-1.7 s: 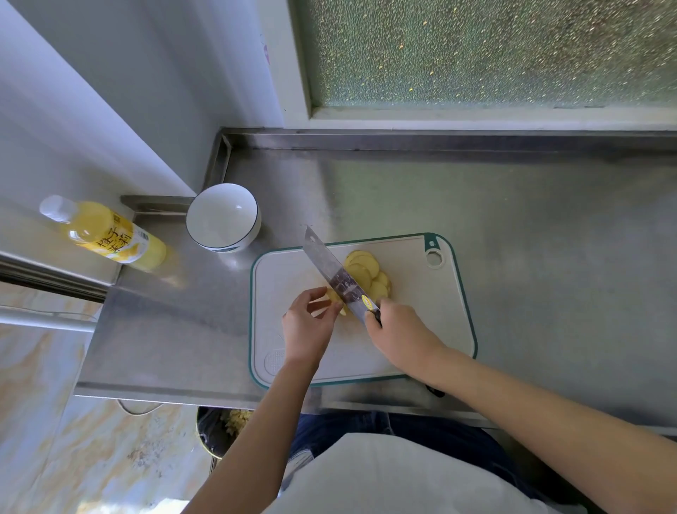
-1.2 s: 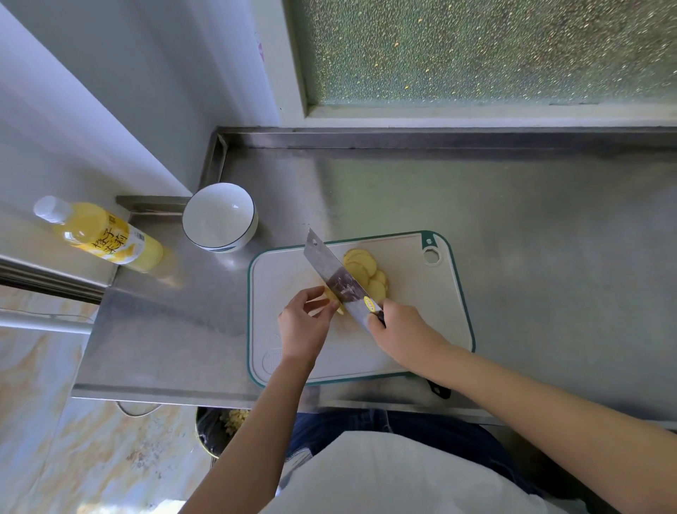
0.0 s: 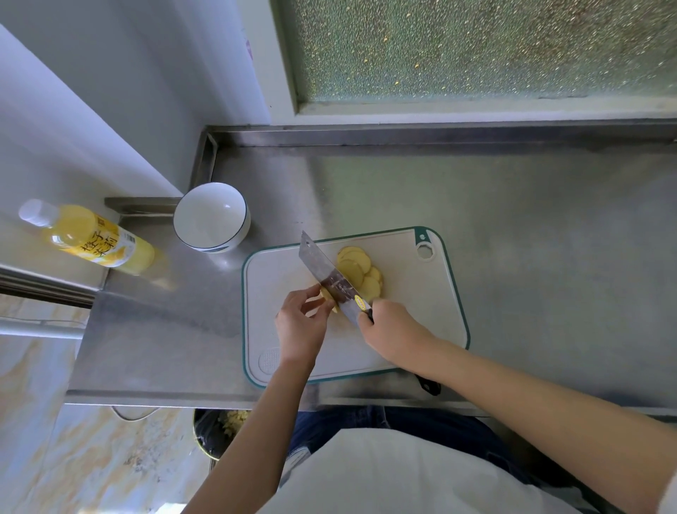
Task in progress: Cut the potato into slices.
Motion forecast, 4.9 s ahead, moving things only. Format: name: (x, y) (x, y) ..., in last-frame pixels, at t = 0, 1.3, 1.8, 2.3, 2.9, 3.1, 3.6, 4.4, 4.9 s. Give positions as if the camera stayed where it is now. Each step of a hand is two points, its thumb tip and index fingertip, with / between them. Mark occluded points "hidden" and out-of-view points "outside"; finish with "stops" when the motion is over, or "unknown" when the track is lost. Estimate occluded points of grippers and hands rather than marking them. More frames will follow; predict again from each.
cleaver with black handle: (343, 289) (341, 291) (332, 288) (327, 287) (340, 290) (344, 289) (370, 275) (360, 281) (330, 302)
small bunch of potato end slices: (328, 300) (330, 300) (329, 301) (328, 300) (328, 296) (327, 295) (334, 286) (319, 307) (316, 307)
left hand: (328, 301)/(320, 287) (329, 299)/(320, 283) (329, 300)/(321, 284) (329, 303)/(320, 286) (329, 291)/(322, 281) (329, 292)/(319, 282) (353, 288)/(333, 266) (311, 315)/(310, 298) (324, 323)/(305, 288)
right hand: (361, 309)/(376, 323) (361, 309)/(374, 324) (346, 303)/(354, 311) (340, 305)/(346, 314) (362, 309)/(373, 325) (364, 304)/(376, 317) (384, 291)/(394, 306) (370, 302)/(378, 317) (342, 322)/(355, 324)

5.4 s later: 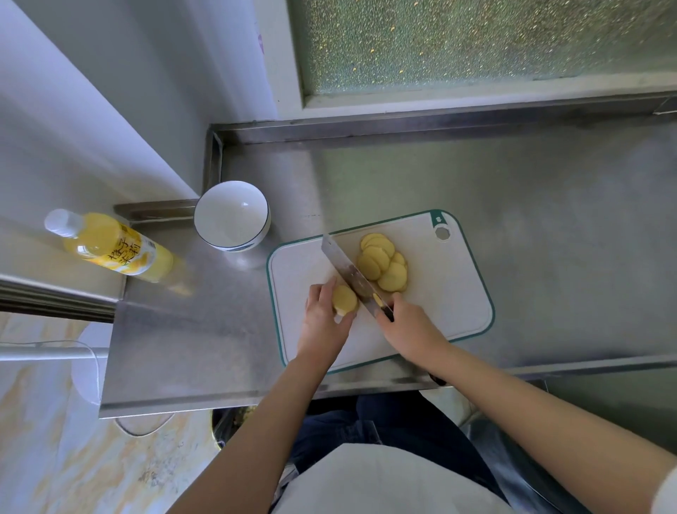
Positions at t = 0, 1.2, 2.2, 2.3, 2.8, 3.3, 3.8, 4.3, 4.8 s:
cleaver with black handle: (363, 287) (360, 292) (356, 282) (357, 283) (354, 294) (347, 293) (350, 289) (349, 297) (346, 296)
left hand: (355, 308)/(336, 278) (341, 306)/(338, 292) (342, 302)/(336, 291) (340, 300)/(334, 291) (338, 301)/(334, 294) (338, 303)/(335, 294) (338, 302)/(337, 298) stops
right hand: (375, 307)/(385, 315) (371, 312)/(376, 321) (367, 301)/(369, 307) (368, 303)/(371, 306) (369, 314)/(374, 322) (361, 313)/(366, 319) (363, 309)/(365, 313) (362, 316)/(369, 323) (357, 315)/(361, 323)

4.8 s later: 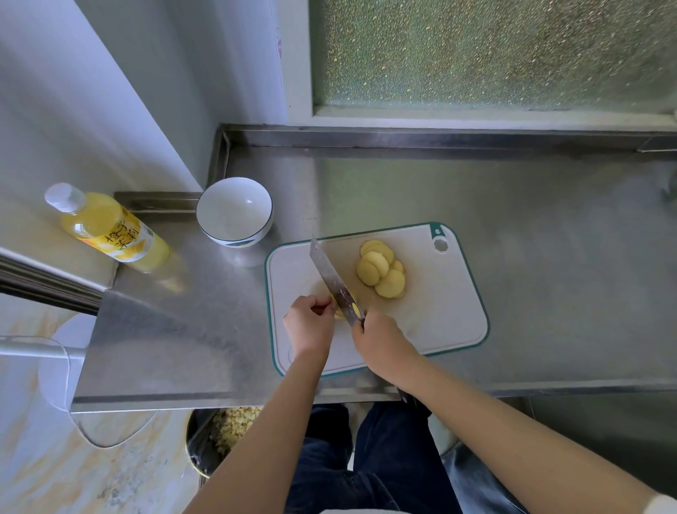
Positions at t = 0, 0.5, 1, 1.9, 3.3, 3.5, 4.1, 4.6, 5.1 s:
cleaver with black handle: (344, 298) (346, 292) (391, 277) (404, 289) (398, 296) (391, 298) (387, 301) (363, 297) (363, 282)
small bunch of potato end slices: (337, 309) (337, 309) (347, 298) (349, 307) (343, 306) (346, 308) (342, 308) (341, 302) (340, 297)
left hand: (329, 304)/(331, 300) (331, 304)/(332, 299) (365, 298)/(336, 283) (349, 315)/(361, 296) (339, 299)/(338, 298) (346, 309)/(341, 305) (340, 338)/(336, 333) (343, 315)/(333, 290) (342, 298)/(332, 281)
right hand: (355, 318)/(357, 326) (356, 312)/(357, 319) (401, 300)/(402, 305) (413, 313)/(429, 324) (406, 316)/(422, 331) (400, 318)/(415, 333) (399, 323)/(415, 337) (372, 319)/(378, 327) (372, 301)/(376, 309)

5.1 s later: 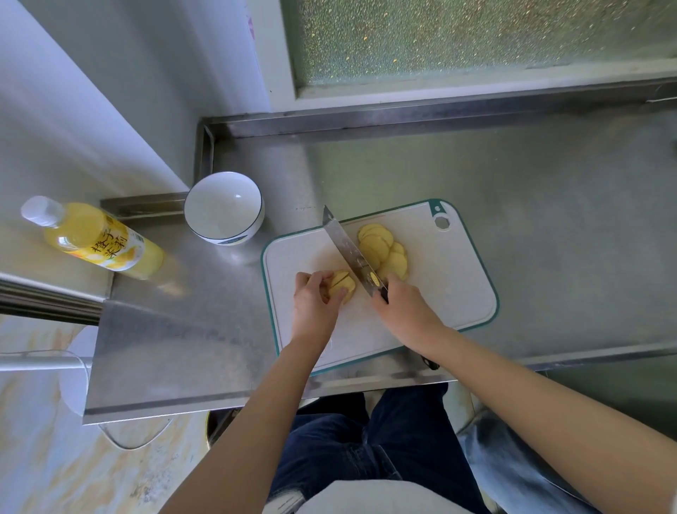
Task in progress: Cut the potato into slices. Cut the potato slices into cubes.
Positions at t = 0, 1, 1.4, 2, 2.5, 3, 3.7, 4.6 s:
cleaver with black handle: (363, 269) (359, 279) (350, 279) (354, 277) (355, 278) (351, 288) (350, 284) (419, 229)
small bunch of potato end slices: (341, 286) (341, 289) (339, 290) (339, 290) (339, 291) (338, 293) (337, 293) (348, 263)
left hand: (343, 287)/(331, 271) (337, 287)/(329, 277) (337, 287)/(330, 277) (339, 286)/(333, 277) (332, 288)/(326, 282) (333, 290)/(328, 284) (330, 291)/(327, 284) (360, 264)/(346, 240)
right hand: (373, 288)/(379, 296) (376, 298)/(380, 305) (368, 299)/(374, 304) (371, 296)/(375, 302) (370, 297)/(376, 305) (370, 306)/(377, 315) (369, 303)/(375, 312) (429, 254)/(442, 265)

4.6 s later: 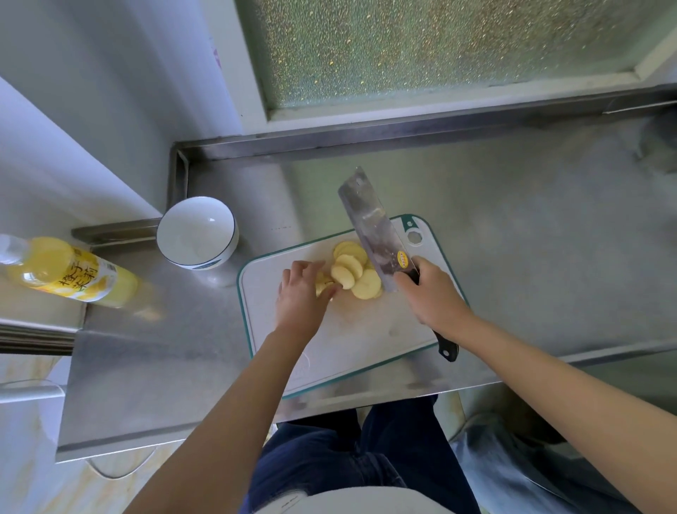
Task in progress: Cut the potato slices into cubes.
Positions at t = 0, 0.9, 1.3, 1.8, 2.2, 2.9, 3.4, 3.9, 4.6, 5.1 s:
cleaver with black handle: (387, 249) (388, 256) (319, 305) (326, 291) (326, 300) (319, 300) (324, 300) (332, 296) (322, 298) (319, 299)
stack of round potato slices: (346, 271) (320, 249) (260, 297) (300, 305) (301, 306) (299, 308) (299, 306) (308, 307) stops
left hand: (335, 283)/(321, 260) (325, 254)/(314, 246) (269, 296)/(255, 301) (311, 309)/(291, 303) (316, 313)/(286, 286) (311, 316)/(291, 297) (317, 315)/(284, 297) (315, 317)/(300, 290) (302, 308)/(293, 304) (303, 309)/(295, 304)
right hand: (398, 272)/(411, 283) (399, 279)/(416, 288) (335, 325)/(346, 336) (340, 311)/(344, 317) (344, 318)/(350, 327) (337, 322)/(345, 328) (340, 320)/(349, 326) (352, 312)/(362, 317) (347, 312)/(358, 315) (342, 314)/(352, 323)

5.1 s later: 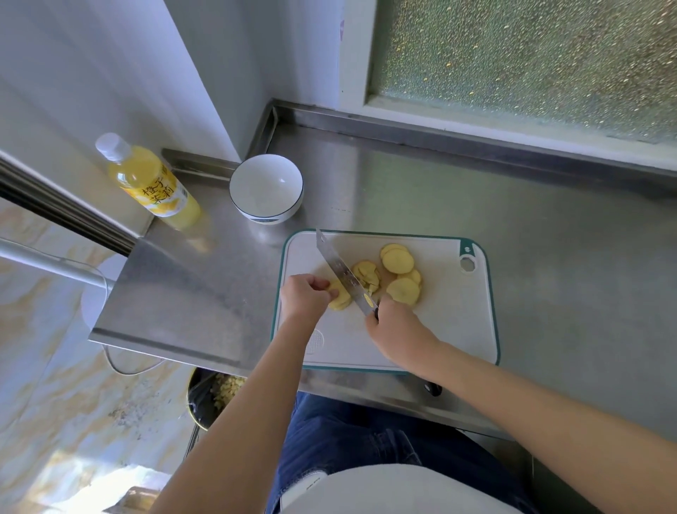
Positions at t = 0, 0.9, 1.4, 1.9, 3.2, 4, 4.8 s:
cleaver with black handle: (354, 288) (355, 283) (352, 277) (344, 287) (344, 284) (346, 289) (342, 294)
left hand: (335, 291)/(329, 284) (337, 294)/(328, 286) (332, 293)/(324, 285) (329, 293)/(324, 287) (331, 296)/(325, 292) (329, 298)/(328, 298) (330, 299)/(329, 299)
right hand: (371, 311)/(378, 323) (363, 300)/(373, 316) (366, 296)/(373, 304) (360, 302)/(366, 303) (360, 302)/(364, 308) (363, 306)/(370, 311) (355, 311)/(362, 317)

